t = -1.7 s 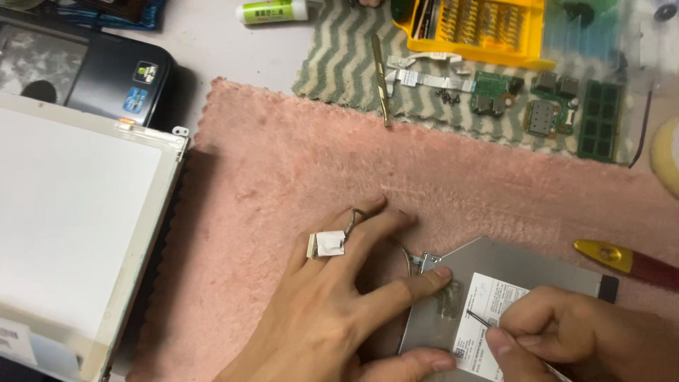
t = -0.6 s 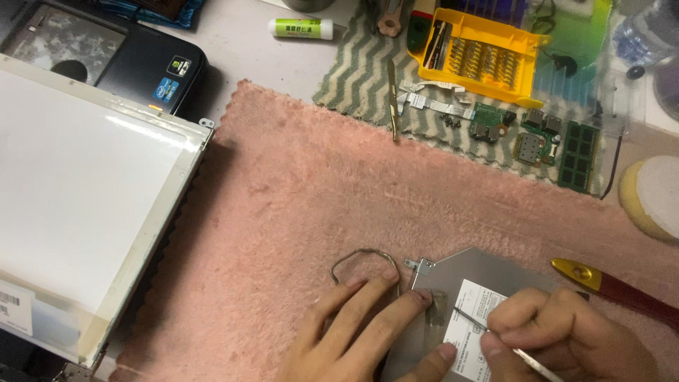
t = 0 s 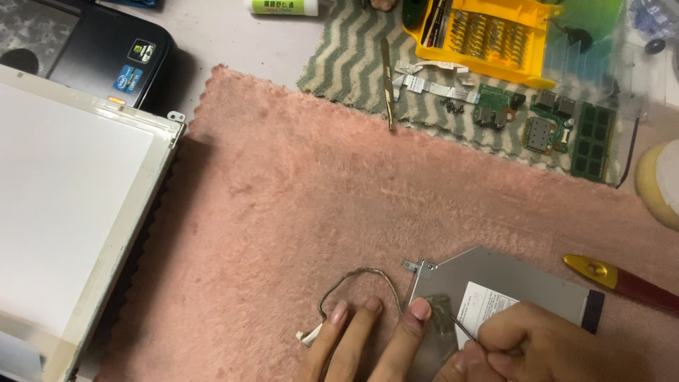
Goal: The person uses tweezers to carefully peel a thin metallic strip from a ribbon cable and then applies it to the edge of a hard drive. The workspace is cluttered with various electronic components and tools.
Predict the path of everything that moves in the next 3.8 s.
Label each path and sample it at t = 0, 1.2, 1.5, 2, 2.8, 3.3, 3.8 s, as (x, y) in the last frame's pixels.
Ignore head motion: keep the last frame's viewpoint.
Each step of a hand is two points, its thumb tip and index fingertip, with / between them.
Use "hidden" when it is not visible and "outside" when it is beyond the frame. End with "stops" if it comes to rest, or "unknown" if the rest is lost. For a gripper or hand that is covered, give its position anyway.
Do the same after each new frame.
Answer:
thin silver precision screwdriver: (480, 344) (486, 363) (482, 360) (485, 369) stops
left hand: (462, 342)/(421, 313) (454, 341)/(416, 314) (443, 347)/(452, 333) (440, 342)/(452, 338) (438, 343)/(453, 333) (445, 351)/(451, 332) (434, 345)/(450, 331)
right hand: (465, 358)/(488, 373) (481, 355)/outside (489, 371)/outside (484, 373)/outside (479, 370)/outside (477, 348)/outside (475, 354)/outside

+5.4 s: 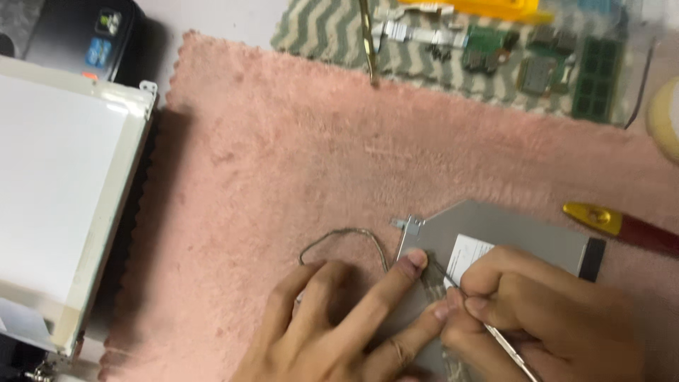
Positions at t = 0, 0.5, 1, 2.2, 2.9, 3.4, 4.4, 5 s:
thin silver precision screwdriver: (488, 327) (492, 328) (496, 330) (489, 349) (499, 348) (499, 350) (493, 353) (486, 333)
left hand: (435, 353)/(447, 294) (418, 372)/(451, 301) (415, 373)/(450, 300) outside/(446, 308) outside/(445, 308) outside/(443, 311) outside/(447, 312) (408, 355)/(443, 308)

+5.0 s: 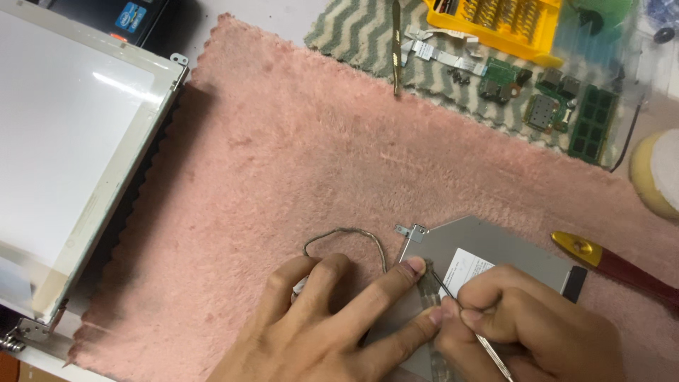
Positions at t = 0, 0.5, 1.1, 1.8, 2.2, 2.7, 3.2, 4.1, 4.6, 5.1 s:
thin silver precision screwdriver: (478, 335) (474, 343) (480, 352) (483, 352) (479, 337) (487, 342) (484, 351) (499, 335) (478, 342) (480, 339)
left hand: (402, 351)/(440, 308) (397, 347)/(434, 310) (397, 342)/(436, 311) (403, 354)/(435, 308) (405, 354)/(435, 308) (403, 343)/(434, 310) (409, 348)/(440, 303) (442, 304)/(452, 298) (421, 300)/(447, 302) (430, 318)/(441, 298)
right hand: (442, 304)/(496, 360) (454, 308)/(491, 371) (469, 331)/(471, 369) (468, 329)/(482, 366) (451, 308)/(475, 359) (464, 313)/(478, 350) (468, 327)/(481, 362) (453, 309)/(518, 353) (478, 329)/(493, 348) (472, 328)/(510, 355)

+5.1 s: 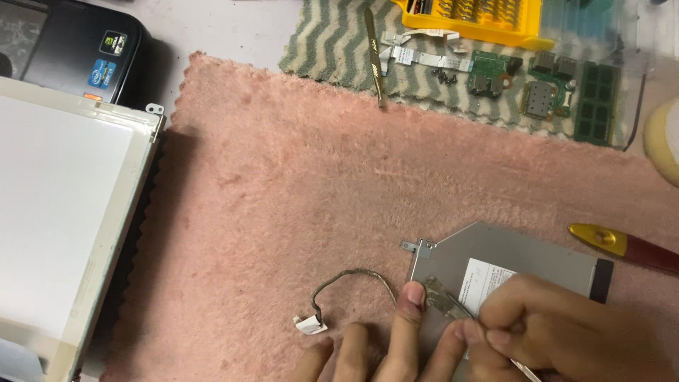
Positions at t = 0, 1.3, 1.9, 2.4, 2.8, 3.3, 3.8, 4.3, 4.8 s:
thin silver precision screwdriver: (505, 355) (503, 367) (510, 371) (510, 370) (512, 371) (514, 377) (515, 372) (521, 369) (524, 365)
left hand: (448, 340)/(457, 318) (457, 345)/(451, 331) (452, 354)/(457, 331) (448, 343)/(455, 333) (444, 348)/(458, 329) (442, 353)/(458, 333) (441, 350)/(458, 331) (442, 346)/(456, 333) (435, 339)/(457, 330)
right hand: (495, 344)/(539, 371) (478, 329)/outside (487, 341)/outside (480, 332)/outside (503, 363)/(536, 381) (499, 360)/outside (510, 360)/outside (514, 361)/outside (521, 356)/outside

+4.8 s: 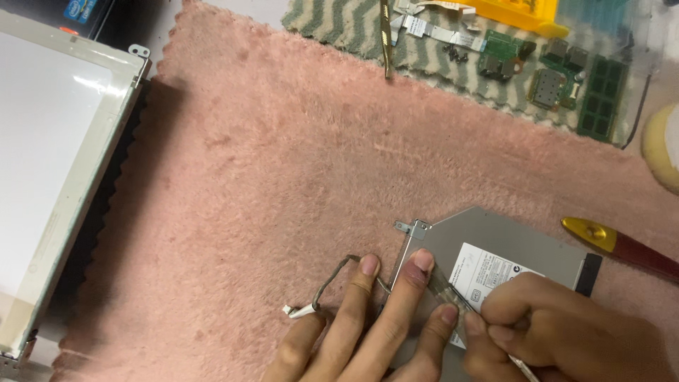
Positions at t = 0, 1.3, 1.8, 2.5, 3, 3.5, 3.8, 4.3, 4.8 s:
silver foil-wrapped ribbon cable: (441, 288) (441, 288) (442, 298) (454, 309) (454, 309) (454, 309) (454, 309) (454, 309) hidden
thin silver precision screwdriver: (506, 350) (516, 350) (518, 315) (552, 331) (511, 350) (536, 334) (567, 322) (616, 280) outside
left hand: (428, 315)/(451, 307) (439, 327)/(460, 310) (429, 316)/(470, 314) (415, 321)/(400, 340) outside/(475, 352) (428, 338)/(414, 323) (481, 355)/(461, 343) (561, 296)/(554, 308) (567, 325)/(569, 303)
right hand: (503, 341)/(519, 370) (492, 329)/(512, 346) (500, 314)/(567, 342) (555, 351)/(634, 362) (519, 366)/outside (525, 355)/(508, 321) (575, 343)/(519, 292) (530, 292)/(548, 292) (603, 348)/(589, 344)

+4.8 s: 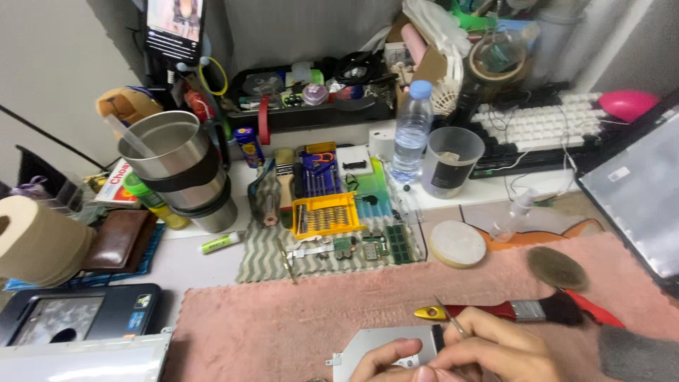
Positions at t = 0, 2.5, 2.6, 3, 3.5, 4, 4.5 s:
thin silver precision screwdriver: (456, 327) (472, 376) (472, 376) outside (444, 381) outside outside
right hand: (429, 376)/(432, 379) (496, 359)/(470, 372) (495, 377)/outside outside/(508, 381) outside outside outside

